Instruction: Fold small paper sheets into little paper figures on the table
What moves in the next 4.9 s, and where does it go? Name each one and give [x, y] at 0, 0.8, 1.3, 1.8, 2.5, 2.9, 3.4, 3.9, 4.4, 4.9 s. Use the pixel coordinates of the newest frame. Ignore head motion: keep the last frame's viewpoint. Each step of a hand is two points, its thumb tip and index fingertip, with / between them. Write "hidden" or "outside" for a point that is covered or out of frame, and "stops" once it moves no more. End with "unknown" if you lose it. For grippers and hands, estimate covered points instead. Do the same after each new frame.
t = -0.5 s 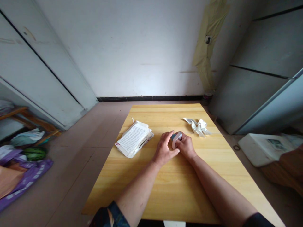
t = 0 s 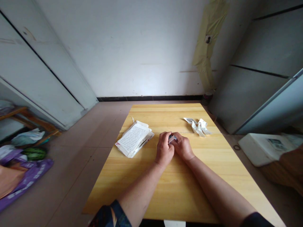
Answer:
left hand: [167, 145]/[173, 134] [165, 141]/[170, 137] [167, 139]/[169, 136] [167, 139]/[167, 134] [165, 139]/[167, 134] [167, 140]/[166, 132] [170, 142]/[169, 132] [171, 142]/[168, 133] [170, 141]/[167, 133] [171, 142]/[170, 142]
right hand: [171, 139]/[170, 138] [173, 139]/[170, 140] [173, 139]/[171, 137] [171, 139]/[173, 137] [172, 140]/[173, 138] [172, 140]/[172, 137] [172, 139]/[173, 134] stops

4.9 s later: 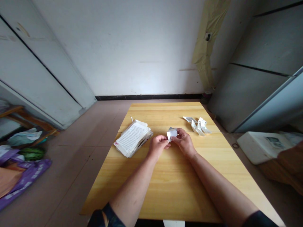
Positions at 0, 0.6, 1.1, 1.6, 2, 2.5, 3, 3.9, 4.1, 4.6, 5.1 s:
small folded white and blue paper: [172, 134] [170, 133] [169, 134] [169, 136] [169, 140] [169, 141] [169, 143] [171, 144] [171, 144] [171, 144] [170, 146]
left hand: [171, 141]/[169, 141] [170, 142]/[169, 139] [171, 142]/[170, 140] [173, 144]/[172, 142] [169, 140]/[170, 132] [168, 140]/[168, 135] [169, 141]/[165, 138] [169, 142]/[166, 138] [168, 141]/[168, 139] [165, 141]/[171, 138] [165, 142]/[171, 143]
right hand: [171, 137]/[173, 132] [170, 138]/[171, 132] [170, 138]/[172, 131] [175, 137]/[170, 133] [174, 138]/[168, 133] [174, 139]/[168, 135] [173, 139]/[168, 137] [173, 139]/[170, 141] [173, 139]/[171, 141] [173, 138]/[172, 139] [174, 142]/[172, 143]

